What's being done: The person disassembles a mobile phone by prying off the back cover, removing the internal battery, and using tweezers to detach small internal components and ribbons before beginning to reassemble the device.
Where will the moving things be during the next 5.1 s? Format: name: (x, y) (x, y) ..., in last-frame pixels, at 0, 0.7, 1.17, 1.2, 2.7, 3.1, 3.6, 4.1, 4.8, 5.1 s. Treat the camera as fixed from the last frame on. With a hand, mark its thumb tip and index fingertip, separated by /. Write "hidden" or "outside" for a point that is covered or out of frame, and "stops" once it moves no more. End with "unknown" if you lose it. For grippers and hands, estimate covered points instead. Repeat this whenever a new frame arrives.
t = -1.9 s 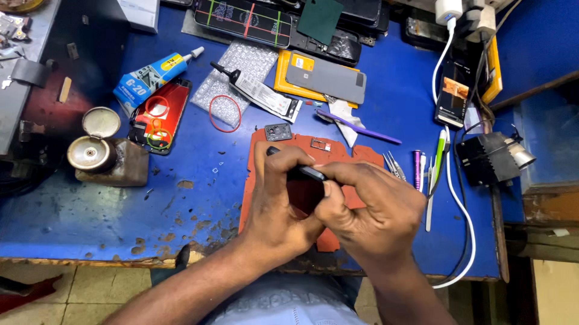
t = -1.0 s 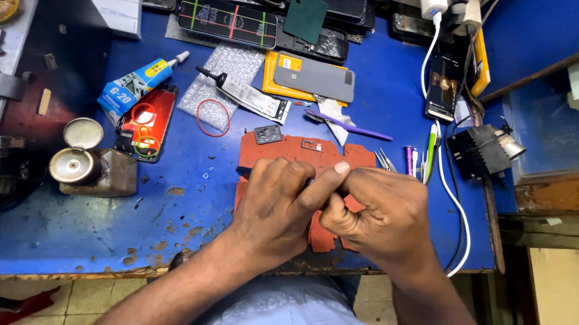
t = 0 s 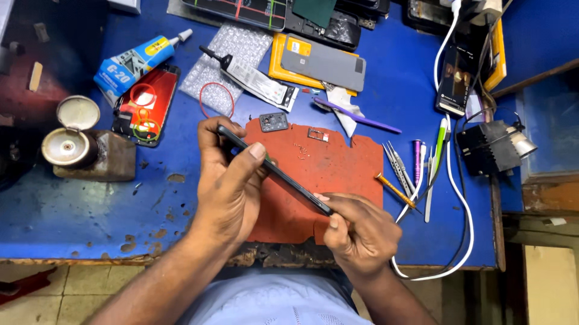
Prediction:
opened smartphone body: (274, 172) (270, 176) (273, 179) (273, 179) (292, 199) (291, 214) (296, 206) stops
white battery with yellow edges: hidden hidden hidden hidden hidden (306, 218) (307, 207) stops
left hand: (259, 152)/(231, 131) (281, 170)/(248, 143) (284, 174)/(254, 145) (282, 174)/(255, 145) (297, 200)/(308, 188) (320, 265)/(341, 263) (269, 231)/(287, 170) stops
right hand: (330, 210)/(331, 199) (310, 200)/(310, 193) (302, 190)/(303, 186) (301, 191)/(303, 186) (322, 220)/(319, 188) (342, 236)/(338, 220) (351, 217)/(338, 204) (317, 248)/(320, 193) (318, 244)/(323, 188) (317, 243)/(324, 189)

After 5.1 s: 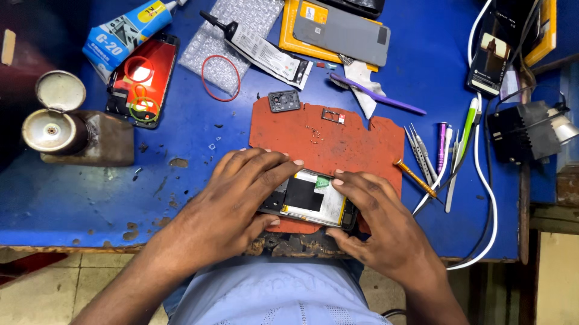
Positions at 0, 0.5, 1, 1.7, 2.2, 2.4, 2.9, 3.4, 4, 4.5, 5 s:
opened smartphone body: (303, 197) (299, 196) (300, 200) (292, 194) (295, 193) (289, 191) (297, 194) (305, 196) stops
white battery with yellow edges: (315, 198) (308, 196) (310, 203) (299, 190) (302, 192) (299, 184) (307, 196) (317, 197) stops
metal tweezers: (418, 154) (418, 154) (418, 154) (418, 154) (418, 154) (418, 154) (418, 154) (391, 186) (350, 235) (316, 255) (314, 258)
left hand: (274, 224)/(296, 162) (273, 222)/(296, 165) (275, 223)/(295, 169) (272, 224)/(282, 180) stops
right hand: (326, 236)/(338, 180) (307, 218)/(316, 187) (301, 219)/(305, 185) (304, 213)/(293, 201) (316, 212)/(304, 199) (307, 217)/(293, 206) (334, 206)/(320, 195) (421, 142)/(431, 136) (334, 253)/(333, 239) (297, 244)/(297, 233) (292, 243)/(293, 235)

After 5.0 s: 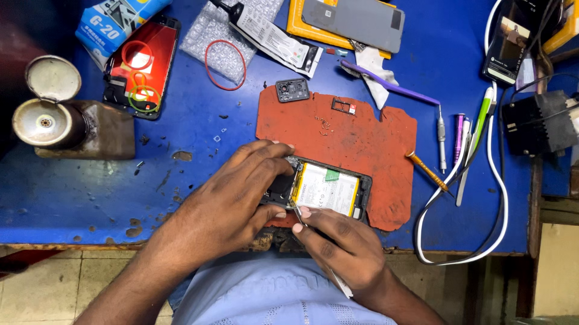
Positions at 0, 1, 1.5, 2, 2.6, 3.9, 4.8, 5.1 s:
metal tweezers: (322, 250) (330, 252) (434, 207) (424, 198) (339, 216) (330, 218) (374, 206) (337, 213)
left hand: (283, 217)/(286, 170) (281, 215)/(287, 170) (281, 216)/(293, 162) (282, 217)/(296, 159) (284, 220)/(297, 158) (284, 220)/(296, 153) (285, 219)/(302, 153) (286, 217)/(301, 155)
right hand: (299, 234)/(300, 227) (310, 240)/(308, 231) (407, 198)/(423, 191) (394, 198)/(407, 188) (318, 209)/(316, 196) (318, 214)/(311, 200) (361, 183)/(358, 170) (332, 184)/(339, 174)

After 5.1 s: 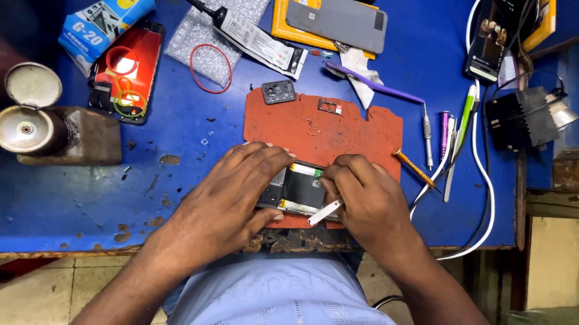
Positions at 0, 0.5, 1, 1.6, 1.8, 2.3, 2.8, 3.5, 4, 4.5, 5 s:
white battery with yellow edges: (308, 190) (309, 190) (310, 190) (315, 190) (318, 189) (320, 187) (315, 181) (386, 139) stops
metal tweezers: (327, 211) (334, 203) (338, 206) (354, 177) (357, 176) (362, 164) (367, 163) (453, 119) (479, 172) (351, 213) (364, 223)
left hand: (277, 217)/(290, 155) (275, 218)/(288, 157) (277, 219)/(287, 161) (275, 218)/(289, 160) (275, 219)/(289, 157) (276, 218)/(306, 167) (275, 218)/(278, 169) (277, 219)/(279, 172) stops
right hand: (322, 183)/(329, 173) (327, 180)/(332, 170) (331, 181)/(332, 170) (338, 165)/(341, 160) (338, 164)/(342, 161) (338, 160)/(341, 157) (342, 164)/(346, 157) (405, 125)/(416, 114) (466, 144)/(426, 154) (331, 219)/(332, 204) (346, 227)/(355, 218)

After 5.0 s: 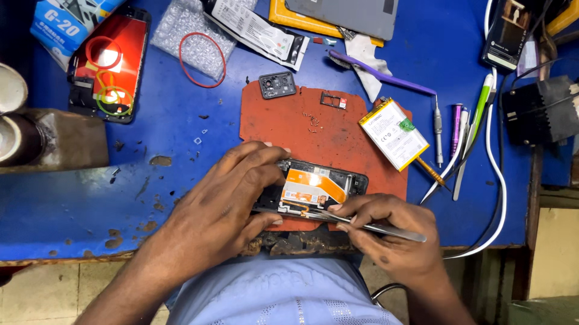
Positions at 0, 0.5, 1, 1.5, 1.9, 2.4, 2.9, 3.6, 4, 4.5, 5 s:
opened smartphone body: (309, 190) (310, 190) (310, 191) (310, 192) (309, 192) (308, 192) (307, 191) (307, 191) (318, 199) stops
black phone mid-frame: hidden hidden hidden hidden hidden (310, 191) (312, 190) (315, 191) (325, 174) (345, 169) (314, 168)
metal tweezers: (366, 226) (359, 239) (346, 258) (348, 259) (345, 254) (339, 257) (341, 258) (346, 261) (468, 269) (447, 233) (415, 165)
left hand: (274, 224)/(277, 175) (277, 225)/(278, 175) (278, 226)/(277, 177) (276, 225)/(277, 176) (273, 226)/(276, 174) (273, 226)/(277, 177) (273, 226)/(275, 175) (281, 229)/(278, 176) (288, 212)/(285, 158) (334, 173)/(306, 120) (309, 236)/(319, 95)
right hand: (348, 228)/(357, 220) (333, 234)/(344, 230) (321, 239)/(338, 243) (324, 242)/(337, 243) (323, 238)/(338, 242) (323, 248)/(331, 247) (323, 250)/(330, 248) (327, 250)/(338, 250) (432, 261)/(436, 247) (408, 172)/(415, 156) (354, 172)/(343, 165)

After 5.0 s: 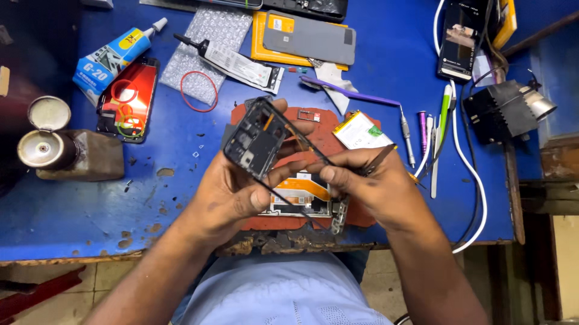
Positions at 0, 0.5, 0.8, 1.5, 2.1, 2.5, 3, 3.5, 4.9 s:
opened smartphone body: (294, 194) (294, 194) (294, 194) (294, 194) (294, 194) (294, 194) (294, 194) (294, 194) (244, 193)
black phone mid-frame: (285, 165) (274, 167) (275, 171) (275, 174) (278, 177) (280, 178) (274, 174) (296, 166) (376, 108)
metal tweezers: (377, 161) (422, 159) (383, 173) (359, 196) (361, 181) (358, 183) (435, 169) hidden (336, 180)
left hand: (263, 196)/(279, 106) (250, 196)/(259, 117) (250, 196)/(259, 123) (252, 200)/(259, 124) (256, 206)/(261, 128) (258, 203)/(262, 126) (247, 205)/(257, 124) (260, 212)/(251, 108) (194, 142)/(247, 116)
right hand: (326, 171)/(318, 168) (434, 145)/(384, 160) (350, 169)/(357, 164) (322, 185)/(330, 180) (327, 174)/(336, 170) (327, 176)/(334, 172) (394, 159)/(386, 146) (332, 214)/(353, 141) (337, 187)/(342, 182)

